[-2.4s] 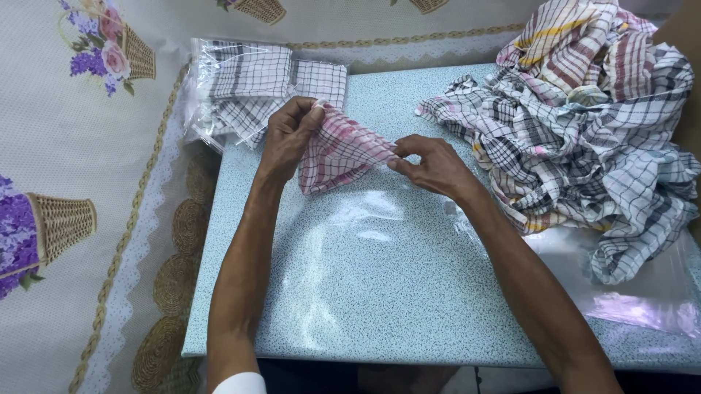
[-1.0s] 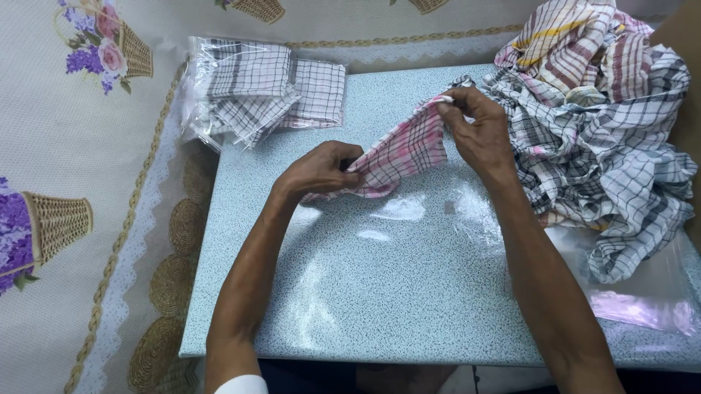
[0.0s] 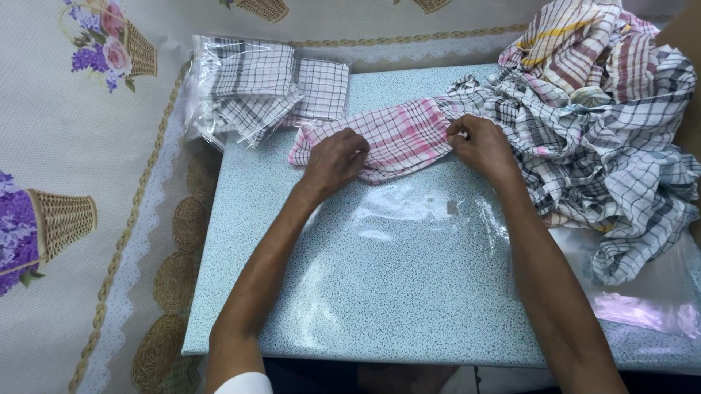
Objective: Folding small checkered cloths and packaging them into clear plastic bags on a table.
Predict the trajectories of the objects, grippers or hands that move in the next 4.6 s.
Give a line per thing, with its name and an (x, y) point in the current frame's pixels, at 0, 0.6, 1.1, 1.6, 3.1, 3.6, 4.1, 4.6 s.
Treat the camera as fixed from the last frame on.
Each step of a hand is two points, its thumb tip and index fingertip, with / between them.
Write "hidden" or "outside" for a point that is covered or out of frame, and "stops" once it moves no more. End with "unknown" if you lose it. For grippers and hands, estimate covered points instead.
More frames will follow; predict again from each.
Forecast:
pink and white checkered cloth: (381, 139) (354, 143) (381, 142) (396, 139) (391, 122) (391, 125) (350, 143) (397, 127)
left hand: (362, 157)/(367, 153) (394, 173)/(399, 141) (316, 138)/(330, 118) (364, 173)/(373, 165) (325, 131)/(330, 128) (341, 152)/(340, 144) (406, 173)/(397, 135) (317, 132)/(324, 126)
right hand: (454, 145)/(447, 138) (423, 131)/(422, 126) (458, 116)/(458, 111) (457, 129)/(456, 124) (454, 132)/(452, 126) (458, 139)/(452, 131) (414, 153)/(405, 135) (476, 89)/(473, 92)

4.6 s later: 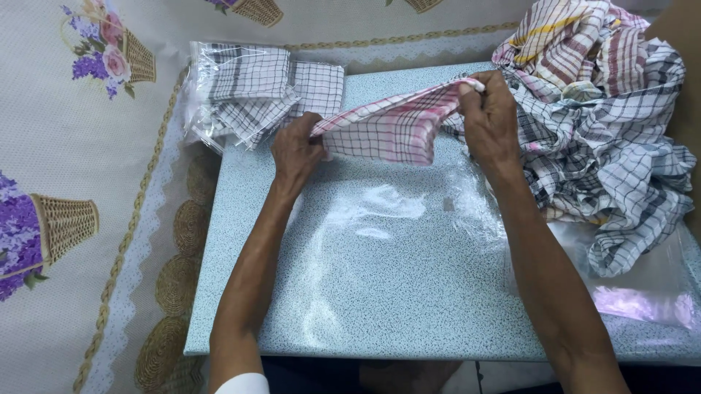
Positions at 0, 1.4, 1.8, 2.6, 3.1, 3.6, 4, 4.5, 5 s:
pink and white checkered cloth: (391, 125) (401, 171) (393, 181) (398, 186) (394, 185) (396, 183) (395, 187) (395, 195) (401, 200)
left hand: (313, 133)/(320, 126) (342, 126)/(338, 93) (348, 137)/(350, 132) (379, 133)/(389, 118) (377, 142)/(377, 152) (386, 145)/(368, 111) (381, 143)/(360, 105) (387, 161)/(380, 106) (393, 177)/(394, 113)
right hand: (467, 85)/(464, 88) (375, 245)/(366, 244) (369, 179)/(366, 159) (378, 162)/(393, 149) (401, 139)/(402, 130) (384, 168)/(391, 143) (370, 183)/(384, 148) (393, 146)/(397, 144) (399, 142)/(410, 139)

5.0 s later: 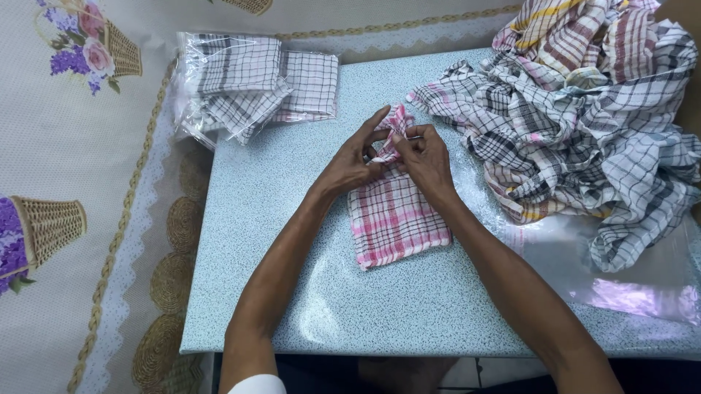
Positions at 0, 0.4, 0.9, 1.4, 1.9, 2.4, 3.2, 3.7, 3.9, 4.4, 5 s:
left hand: (388, 173)/(389, 107) (401, 155)/(397, 131) (374, 143)/(366, 131) (389, 138)/(383, 110) (369, 145)/(384, 106) (377, 148)/(385, 128) (380, 156)/(383, 136) (377, 153)/(379, 133) (381, 156)/(382, 144) (379, 161)/(377, 155) (333, 133)/(333, 124)
right hand: (394, 136)/(406, 133) (411, 137)/(411, 131) (410, 136)/(412, 131) (386, 158)/(394, 129) (400, 139)/(414, 104) (382, 160)/(388, 148) (386, 155)/(386, 150) (388, 161)/(389, 148) (398, 153)/(390, 144) (399, 154)/(393, 146) (392, 156)/(387, 152)

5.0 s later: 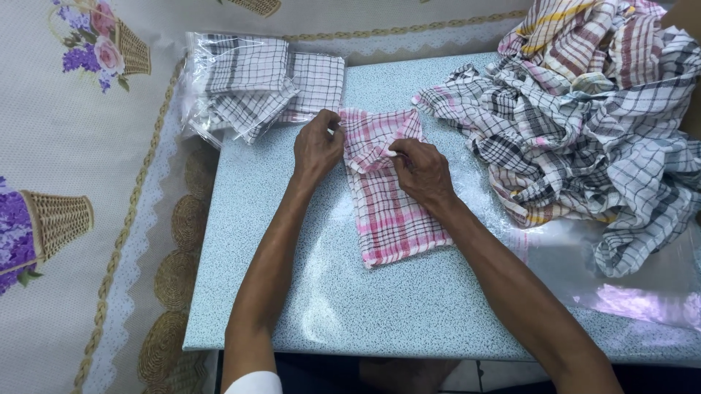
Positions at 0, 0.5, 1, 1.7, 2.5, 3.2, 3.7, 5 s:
pink and white checkered cloth: (392, 188) (393, 189) (397, 197) (397, 200) (398, 199) (389, 191) (384, 172) (380, 182)
left hand: (339, 132)/(339, 123) (357, 139)/(353, 108) (385, 135)/(383, 125) (383, 157)/(385, 140) (381, 149)/(392, 138) (365, 118)/(358, 105) (337, 89)/(325, 82) (387, 151)/(381, 131)
right hand: (396, 157)/(392, 152) (394, 163)/(393, 159) (395, 163)/(398, 156) (392, 164)/(390, 158) (395, 155)/(394, 149) (377, 165)/(379, 158) (355, 206)/(355, 183) (345, 244)/(337, 211)

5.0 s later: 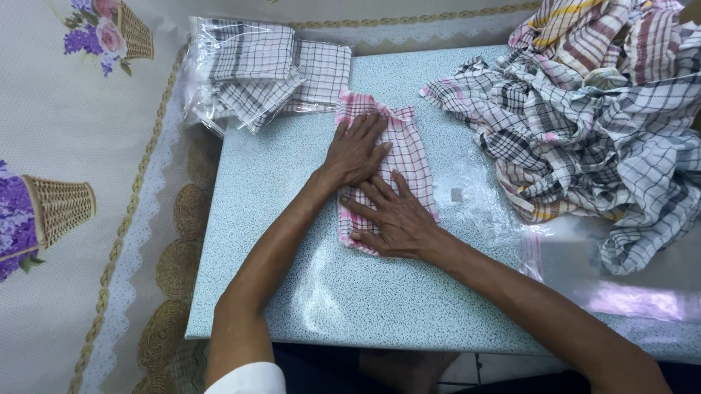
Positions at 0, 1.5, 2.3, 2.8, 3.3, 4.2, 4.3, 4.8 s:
left hand: (393, 143)/(387, 124) (381, 84)/(400, 74) (408, 120)/(400, 88) (415, 134)/(395, 95) (427, 152)/(390, 97) (425, 147)/(406, 106) (425, 144)/(407, 107) (430, 141)/(421, 110)
right hand: (349, 236)/(340, 203) (352, 235)/(343, 199) (351, 237)/(342, 200) (424, 141)/(429, 129) (412, 120)/(415, 119) (423, 62)/(429, 52) (420, 63)/(423, 63) (354, 228)/(341, 205)

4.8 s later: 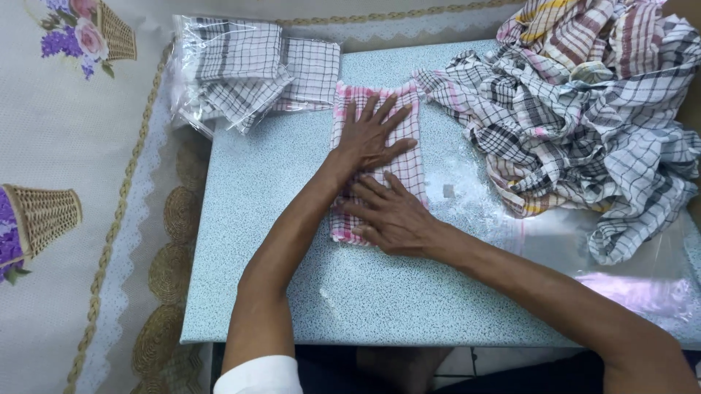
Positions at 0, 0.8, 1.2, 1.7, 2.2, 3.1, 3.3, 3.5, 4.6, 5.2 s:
pink and white checkered cloth: (377, 164) (378, 167) (377, 164) (378, 156) (376, 157) (374, 147) (375, 146) (375, 144) (372, 142) (373, 138)
left hand: (420, 139)/(410, 108) (410, 124)/(391, 90) (409, 122)/(393, 88) (429, 130)/(421, 100) (388, 172)/(388, 153) (339, 182)/(338, 176) (340, 179)/(338, 175) (335, 177)/(338, 174) (337, 169)/(331, 161) (355, 201)/(360, 184)
right hand: (347, 230)/(334, 207) (350, 275)/(333, 233) (363, 253)/(350, 210) (366, 245)/(356, 200) (403, 227)/(400, 204) (428, 184)/(424, 167) (431, 182)/(426, 166) (429, 174)/(427, 164) (417, 179)/(408, 168) (392, 214)/(393, 185)

